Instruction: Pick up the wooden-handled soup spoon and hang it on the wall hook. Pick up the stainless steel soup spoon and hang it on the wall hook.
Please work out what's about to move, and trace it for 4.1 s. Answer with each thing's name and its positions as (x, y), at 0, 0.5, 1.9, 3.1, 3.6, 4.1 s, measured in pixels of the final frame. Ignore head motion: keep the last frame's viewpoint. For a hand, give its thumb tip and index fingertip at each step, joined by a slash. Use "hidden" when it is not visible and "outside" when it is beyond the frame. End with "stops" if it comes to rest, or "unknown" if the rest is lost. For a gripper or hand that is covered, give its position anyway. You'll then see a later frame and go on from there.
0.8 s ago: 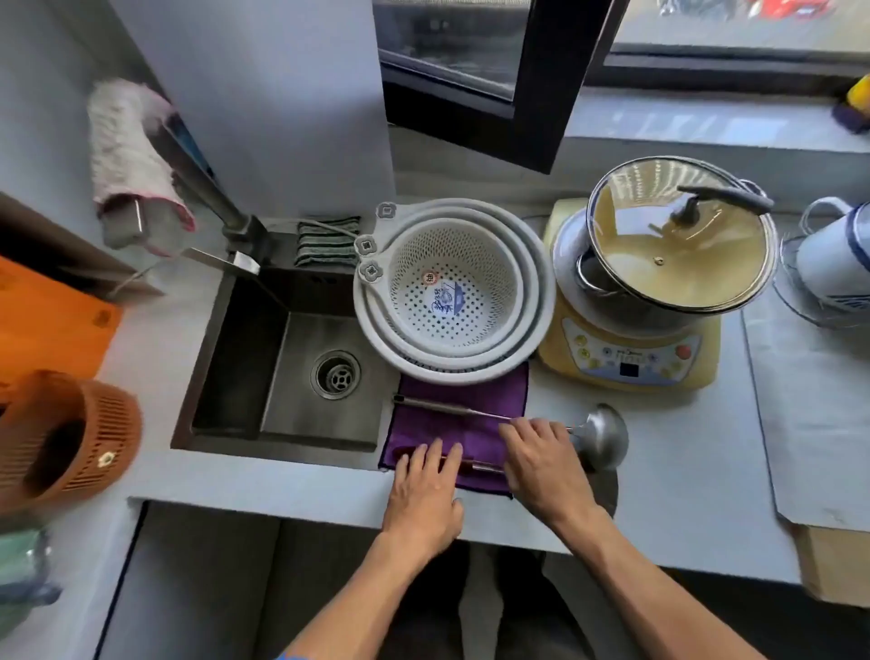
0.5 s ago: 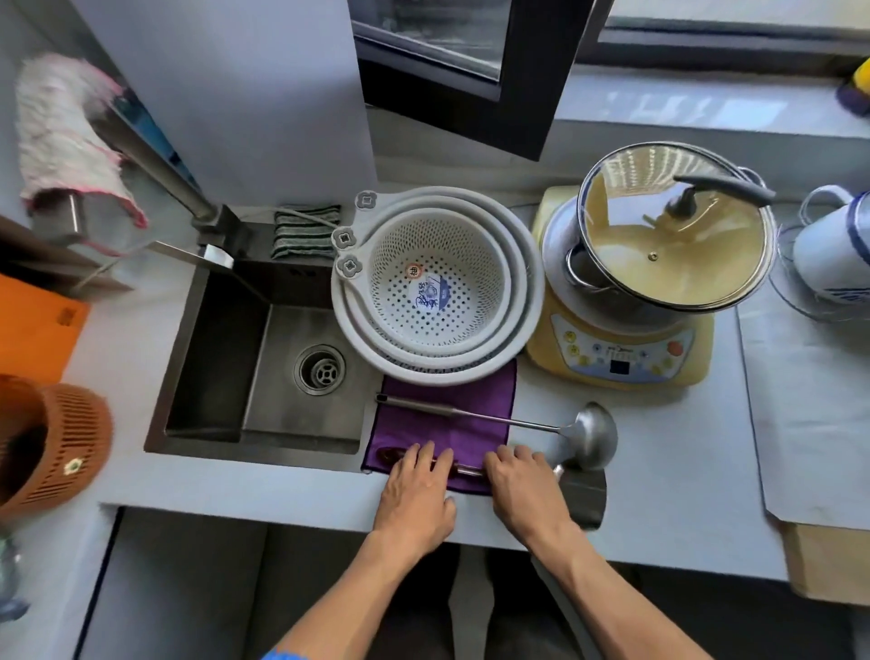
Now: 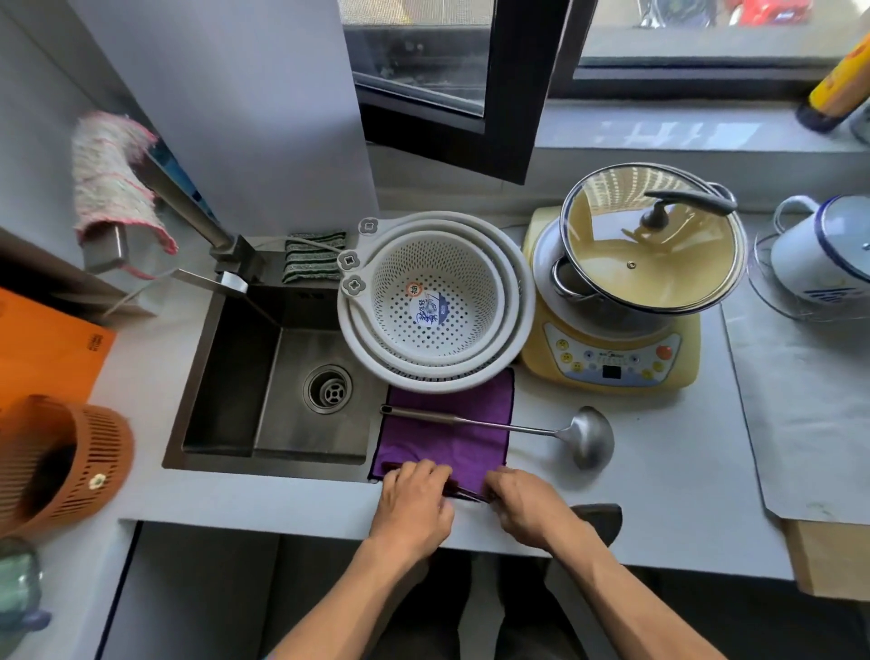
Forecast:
spatula-like spoon with dark red wooden handle: (483, 498) (601, 416) outside outside stops
left hand: (450, 495)/(451, 469) (590, 478)/(587, 451) outside outside outside (605, 441)/(571, 394)
right hand: (500, 500)/(491, 493) (607, 438)/(612, 438) unknown

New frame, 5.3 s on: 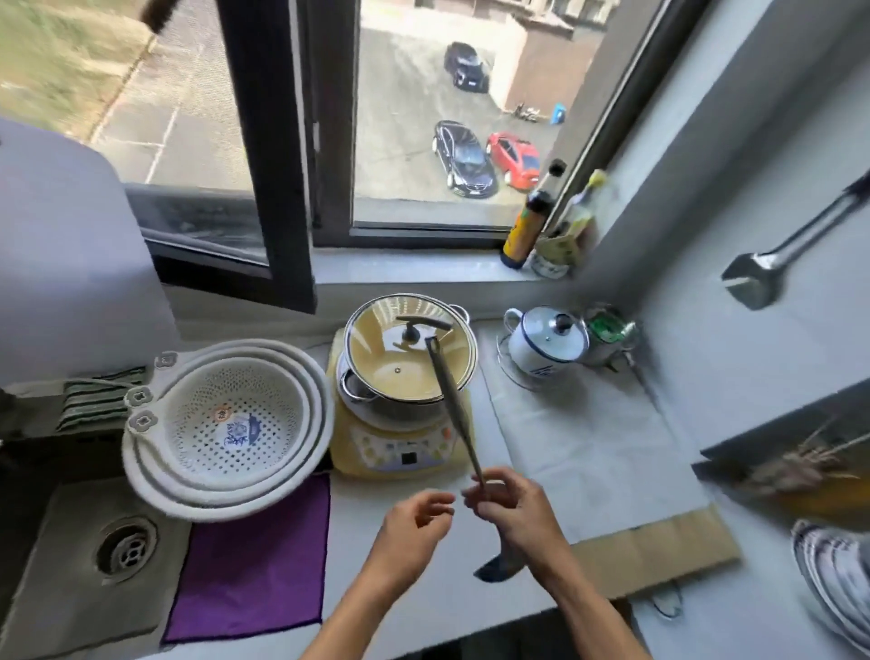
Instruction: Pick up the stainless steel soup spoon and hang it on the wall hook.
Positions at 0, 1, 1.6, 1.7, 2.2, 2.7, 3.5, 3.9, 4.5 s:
stainless steel soup ladle: (473, 459) (739, 308) (858, 274) (859, 278) (864, 274) (862, 281) outside stops
left hand: (452, 521)/(462, 502) (731, 373)/(716, 379) (815, 314)/(815, 312) (814, 317)/(816, 313) (811, 317)/(812, 312) (811, 325)/(812, 318) (769, 306)/(787, 288) (751, 293)/(777, 245) (746, 298)/(784, 245)
right hand: (480, 506)/(476, 483) (775, 280)/(780, 272) outside outside outside outside outside/(862, 287) (850, 295)/(827, 295) (851, 291)/(834, 298)

